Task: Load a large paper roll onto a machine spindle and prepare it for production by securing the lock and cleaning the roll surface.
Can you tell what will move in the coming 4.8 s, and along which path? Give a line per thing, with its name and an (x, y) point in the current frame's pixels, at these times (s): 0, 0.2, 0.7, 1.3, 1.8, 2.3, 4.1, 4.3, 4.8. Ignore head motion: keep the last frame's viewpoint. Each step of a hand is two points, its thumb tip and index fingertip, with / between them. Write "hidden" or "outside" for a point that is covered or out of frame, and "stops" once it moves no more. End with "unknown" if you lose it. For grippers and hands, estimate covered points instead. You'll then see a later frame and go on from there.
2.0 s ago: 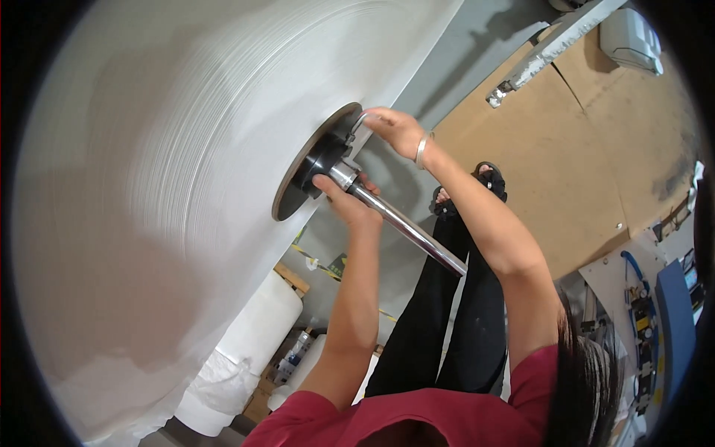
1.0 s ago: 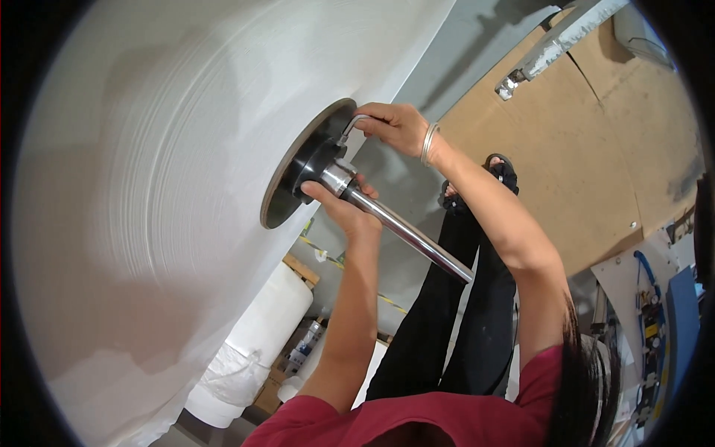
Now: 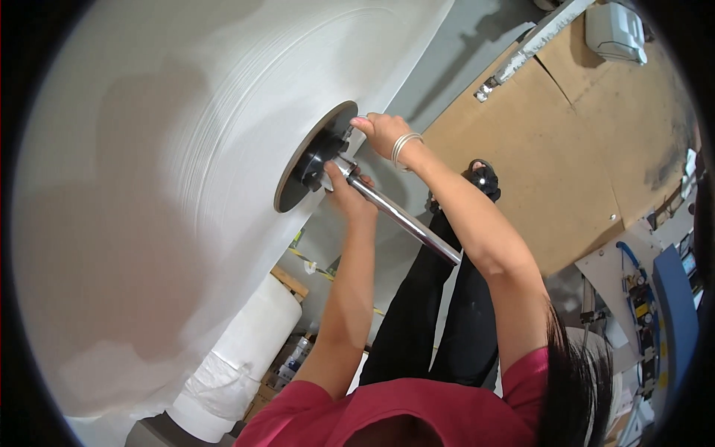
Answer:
large white paper roll: (212, 156) (212, 156) (212, 156) (212, 156) (240, 121) (243, 91) (212, 201) (210, 202) (200, 214)
steel spindle shaft with black locking flange: (362, 187) (362, 187) (362, 187) (357, 182) (369, 170) (362, 183) (368, 213) (365, 211) (362, 214)
metal hex key: (353, 125) (353, 127) (360, 118) (437, 222) (449, 224) (420, 209) (495, 203) stops
left hand: (327, 163)/(342, 167) (328, 163)/(340, 168) (340, 162)/(346, 157) (383, 174)/(387, 177) (184, 388)/(153, 387) (190, 356)/(155, 352) (159, 392)/(120, 374) (159, 381)/(123, 364) (158, 371)/(122, 354)
right hand: (354, 120)/(370, 131) (353, 120)/(370, 130) (360, 116)/(374, 123) (428, 231)/(441, 219) (445, 226)/(456, 210) (444, 232)/(449, 215) (498, 218)/(501, 200) (495, 214)/(495, 193) (493, 210)/(499, 197)

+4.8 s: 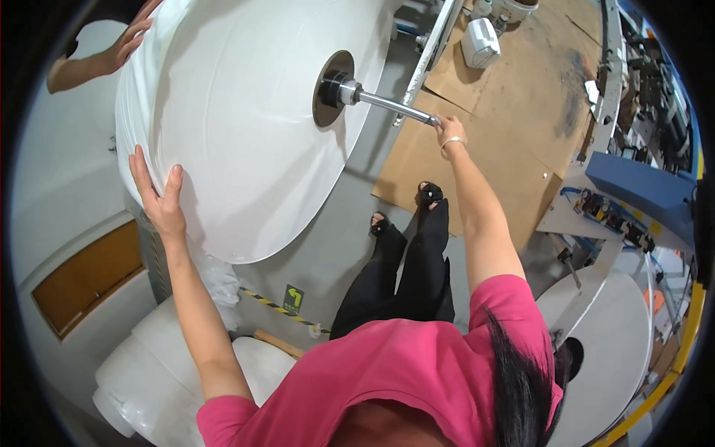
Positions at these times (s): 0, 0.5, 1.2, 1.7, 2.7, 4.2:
large white paper roll: (257, 106) (245, 87) (252, 91) (238, 85) (256, 91) (256, 91)
steel spindle shaft with black locking flange: (366, 97) (363, 95) (368, 99) (246, 60) stops
metal hex key: (435, 118) (438, 113) (441, 128) (444, 196) (334, 261) (247, 259)
right hand: (437, 125)/(437, 118) (438, 119)/(437, 116) (438, 132)/(439, 124) (445, 202)/(448, 199) (335, 272)/(337, 261) (243, 260)/(252, 255)

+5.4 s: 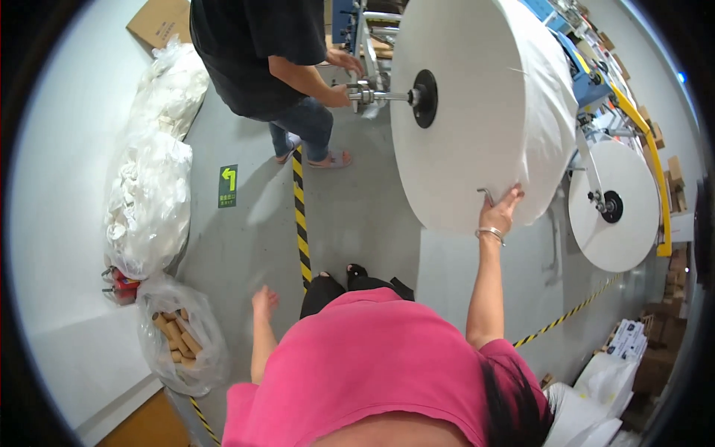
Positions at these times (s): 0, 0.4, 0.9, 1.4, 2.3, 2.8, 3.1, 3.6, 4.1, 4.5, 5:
metal hex key: (486, 193) (368, 193) (187, 245) (165, 186) (210, 71) (236, 23) (238, 2) outside outside outside outside
left hand: (265, 287)/(269, 289) (248, 285)/(252, 289) (182, 253)/(188, 257) (139, 203)/(142, 208) (170, 43)/(176, 45) (223, 12)/(222, 14) outside outside outside outside outside
right hand: (490, 196)/(521, 184) (372, 201)/(374, 191) (187, 244)/(188, 242) (163, 187)/(168, 183) (206, 75)/(210, 79) (232, 25)/(234, 27) (233, 5)/(236, 8) outside outside outside outside

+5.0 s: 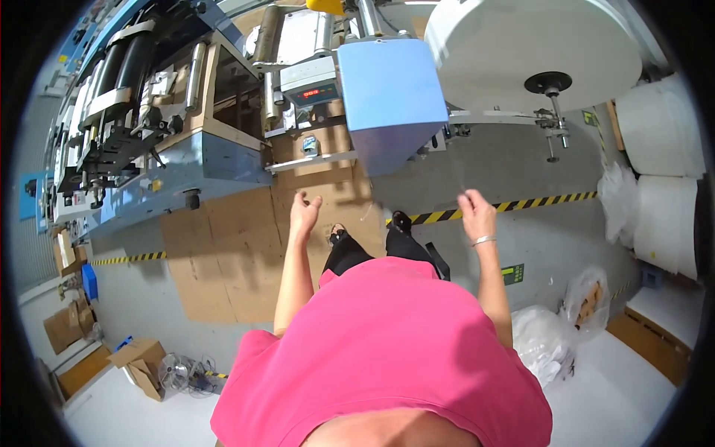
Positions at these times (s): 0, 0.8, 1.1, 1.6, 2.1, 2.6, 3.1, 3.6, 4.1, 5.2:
large white paper roll: (534, 54) (534, 54) (534, 54) (534, 54) (534, 54) (534, 54) (534, 54) (534, 54) (529, 35) (521, 48)
metal hex key: (463, 192) (445, 106) (446, 111) (457, 117) (439, 101) (422, 107) hidden hidden hidden hidden
left hand: (318, 198)/(304, 194) (394, 201)/(390, 202) (434, 143)/(440, 149) (440, 114)/(451, 116) (434, 149)/(448, 158) (401, 172)/(413, 178) (430, 160)/(437, 167) (497, 123)/(481, 118) (518, 58)/(504, 37) (530, 67)/(513, 45)
right hand: (460, 196)/(464, 196) (446, 102)/(451, 101) (453, 108)/(457, 108) (464, 120)/(469, 106) (453, 102)/(445, 91) (428, 116)/(427, 117) (463, 157)/(464, 146) (543, 213)/(543, 207) (583, 61)/(594, 52) (583, 65)/(601, 54)

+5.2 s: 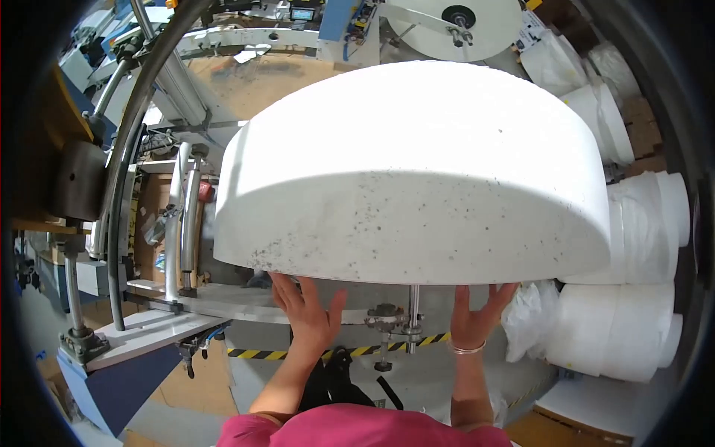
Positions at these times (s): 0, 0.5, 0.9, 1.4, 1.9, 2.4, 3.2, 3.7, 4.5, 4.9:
large white paper roll: (413, 184) (416, 170) (394, 165) (392, 165) (372, 144) (426, 158) stops
left hand: (337, 292)/(298, 266) (342, 279)/(302, 249) (315, 268)/(268, 245) (519, 302)/(522, 279) (528, 263)/(542, 241) (533, 238)/(548, 213) (494, 384)/(503, 370) (475, 418)/(480, 407) outside outside/(393, 437)
right hand: (464, 286)/(517, 270) (466, 280)/(519, 261) (484, 341)/(504, 324) (508, 375)/(510, 366) (513, 372)/(515, 363) (497, 384)/(497, 377) outside outside outside outside

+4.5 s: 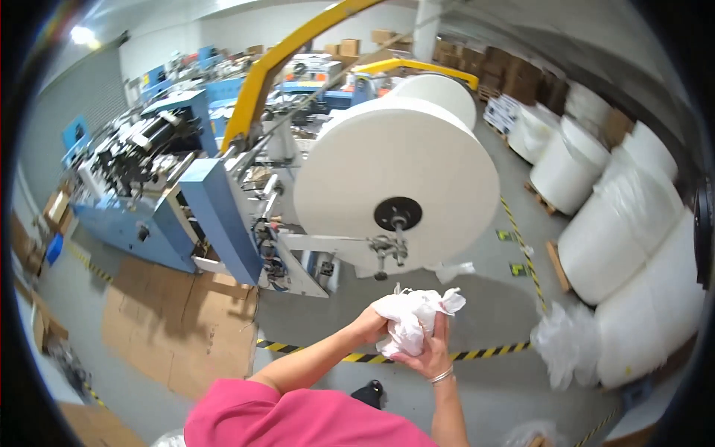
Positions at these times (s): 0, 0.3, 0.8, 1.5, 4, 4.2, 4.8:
crumpled white paper wad: (413, 316) (364, 243) (387, 99) (399, 89) (266, 203) (298, 146) (298, 93)
left hand: (403, 307)/(410, 303) (359, 243)/(363, 243) (343, 170)/(334, 150) (366, 157)/(372, 140) (330, 185)/(325, 164) (326, 190)/(319, 169) (328, 189)/(317, 166)
right hand: (400, 356)/(417, 319) (365, 263)/(371, 237) (390, 104)/(398, 87) (399, 101)/(401, 89) (268, 208)/(266, 210) (287, 157)/(287, 155) (290, 104)/(294, 101)

